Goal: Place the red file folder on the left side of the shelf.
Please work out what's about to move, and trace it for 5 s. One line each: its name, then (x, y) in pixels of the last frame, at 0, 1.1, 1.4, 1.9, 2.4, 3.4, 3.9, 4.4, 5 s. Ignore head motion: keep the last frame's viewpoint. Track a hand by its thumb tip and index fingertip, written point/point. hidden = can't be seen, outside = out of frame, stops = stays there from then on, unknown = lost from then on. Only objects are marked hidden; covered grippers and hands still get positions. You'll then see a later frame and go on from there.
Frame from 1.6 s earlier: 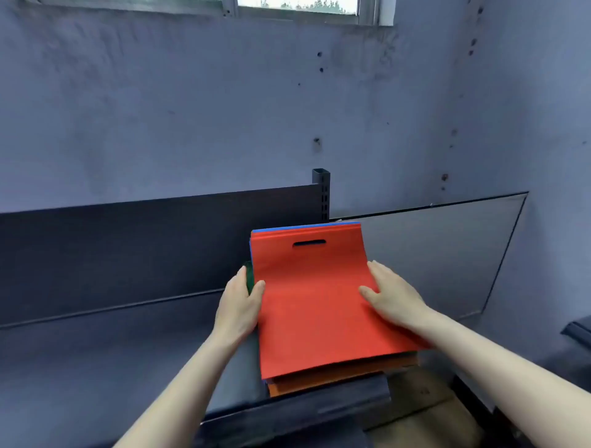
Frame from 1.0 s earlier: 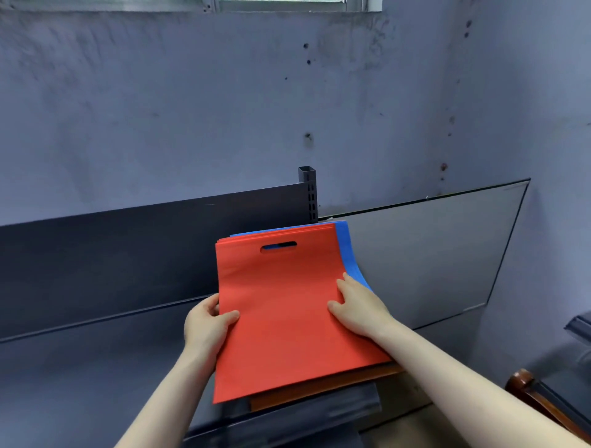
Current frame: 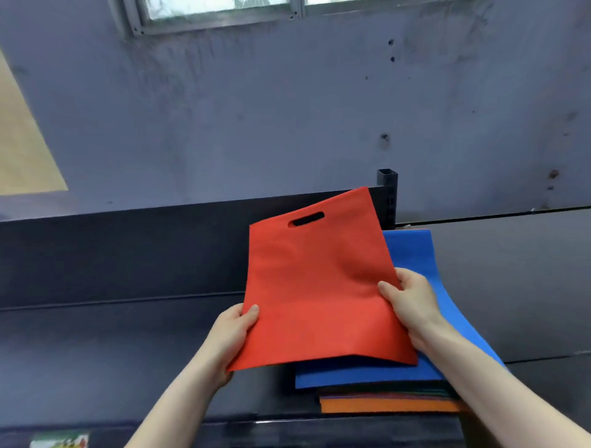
red file folder with handle slot: (319, 291) outside outside outside outside outside outside outside outside
left hand: (256, 307)/(267, 312) outside outside outside outside outside outside outside outside
right hand: (380, 286)/(370, 278) (21, 363)/(0, 360) outside outside outside outside outside outside outside/(19, 342)

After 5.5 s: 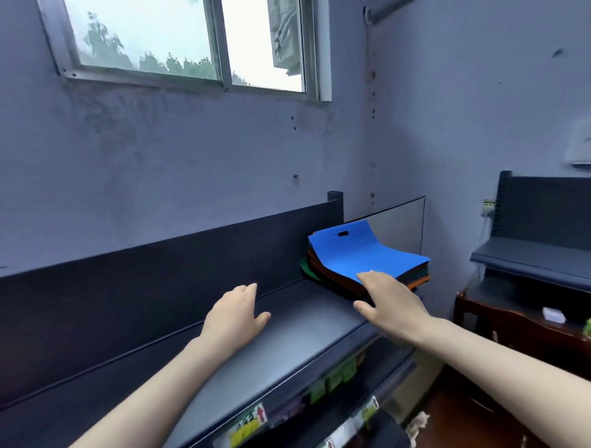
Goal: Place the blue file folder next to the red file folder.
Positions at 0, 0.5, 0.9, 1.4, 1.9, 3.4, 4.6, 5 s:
blue file folder with handle slot: (365, 256) (365, 256) (365, 256) (365, 263) (369, 263) (351, 263) (259, 330) (171, 407)
left hand: (269, 306)/(255, 282) (331, 285)/(317, 269) (332, 266)/(317, 252) (336, 266)/(322, 261) (341, 271)/(344, 264) (317, 269)/(319, 273) (196, 402)/(204, 404) outside
right hand: (355, 299)/(363, 284) (402, 279)/(402, 260) (398, 251)/(396, 237) (392, 250)/(391, 250) (386, 253)/(394, 253) (372, 253)/(366, 256) (286, 312)/(280, 315) (227, 364)/(216, 369)

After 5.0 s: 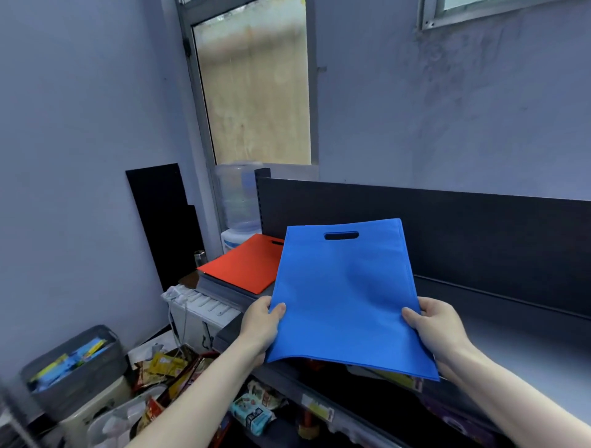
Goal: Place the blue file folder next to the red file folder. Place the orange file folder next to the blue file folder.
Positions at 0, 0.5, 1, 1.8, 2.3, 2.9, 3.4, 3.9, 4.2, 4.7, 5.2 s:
blue file folder with handle slot: (345, 297) (323, 290) (332, 286) (331, 287) (329, 295) (309, 283) stops
left hand: (282, 302)/(288, 309) (268, 282)/(273, 286) (281, 268)/(283, 272) (285, 264)/(278, 268) (284, 264)/(285, 262) (349, 261)/(354, 242) (458, 293)/(459, 261) outside outside outside outside
right hand: (404, 311)/(391, 306) (361, 298)/(351, 292) (358, 295)/(348, 290) (356, 292)/(350, 292) (358, 288)/(367, 293) (403, 284)/(426, 282) (561, 339)/outside outside outside outside outside

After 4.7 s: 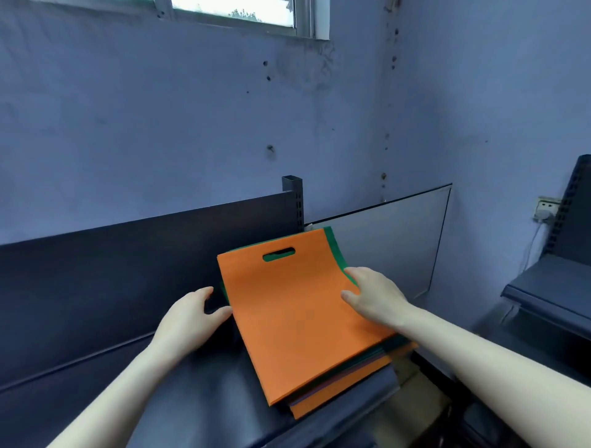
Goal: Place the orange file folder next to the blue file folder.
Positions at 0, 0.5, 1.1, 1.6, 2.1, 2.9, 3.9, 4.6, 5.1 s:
orange file folder with handle slot: (300, 314) (299, 317) (277, 319) (243, 332) (109, 377) outside outside outside outside
left hand: (231, 304)/(209, 282) (246, 319)/(250, 317) (221, 325)/(226, 327) (164, 373)/(181, 382) outside outside outside outside (153, 356)/(138, 326)
right hand: (342, 290)/(345, 269) (345, 285)/(344, 286) (336, 297)/(327, 275) (300, 302)/(290, 296) (194, 336)/(176, 332) (62, 414)/(40, 415) (77, 443)/(80, 441) (105, 391)/(126, 358) (252, 345)/(262, 297)

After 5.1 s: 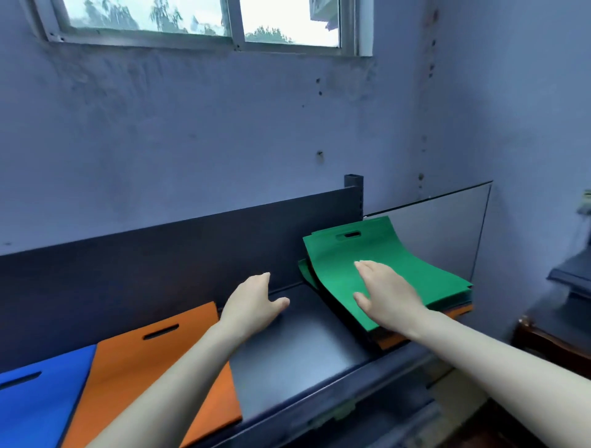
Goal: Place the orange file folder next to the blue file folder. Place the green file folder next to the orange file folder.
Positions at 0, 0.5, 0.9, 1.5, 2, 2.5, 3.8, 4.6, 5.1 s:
green file folder with handle slot: (383, 263) (355, 282) (346, 287) (340, 291) (333, 293) (335, 292) (330, 295) (238, 318) (255, 354)
left hand: (286, 294)/(266, 278) (357, 287)/(330, 272) (344, 291)/(316, 287) (341, 302)/(333, 290) (324, 304)/(317, 290) (319, 307)/(318, 298) (306, 298)/(309, 302) (175, 341)/(185, 332) (198, 350)/(205, 349)
right hand: (353, 289)/(355, 258) (438, 274)/(432, 254) (431, 275)/(437, 281) (422, 274)/(419, 276) (418, 276)/(410, 273) (421, 270)/(417, 272) (393, 274)/(376, 262) (317, 300)/(300, 298) (318, 321)/(313, 325)

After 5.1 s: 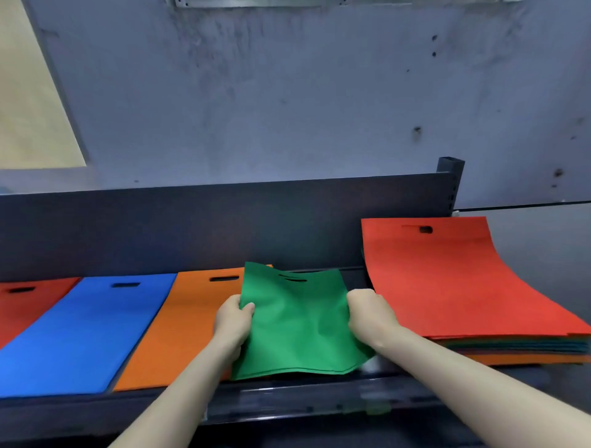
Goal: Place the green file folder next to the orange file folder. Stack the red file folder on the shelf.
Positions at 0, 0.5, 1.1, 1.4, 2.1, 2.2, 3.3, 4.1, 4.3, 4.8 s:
green file folder with handle slot: (297, 323) (319, 320) (329, 313) (335, 314) (366, 303) (366, 303) (366, 303) (366, 303) (366, 303) hidden
red file folder bundle with handle slot: (452, 282) (452, 282) (452, 282) (452, 282) (422, 286) (414, 285) (388, 289) (377, 284) (373, 279) (339, 289)
left hand: (248, 303)/(254, 304) (275, 310)/(272, 299) (333, 333)/(317, 305) (336, 319)/(322, 295) (406, 285)/(410, 283) (401, 286)/(404, 282) (395, 301)/(394, 283) (380, 296)/(383, 293) (376, 294)/(377, 290) (322, 313)/(333, 318)
right hand: (366, 312)/(359, 315) (390, 310)/(376, 310) (382, 332)/(374, 326) (372, 317)/(366, 316) (523, 294)/(525, 295) (507, 301)/(511, 304) (527, 294)/(504, 282) (503, 294)/(501, 288) (489, 288)/(480, 284) (441, 286)/(427, 276)

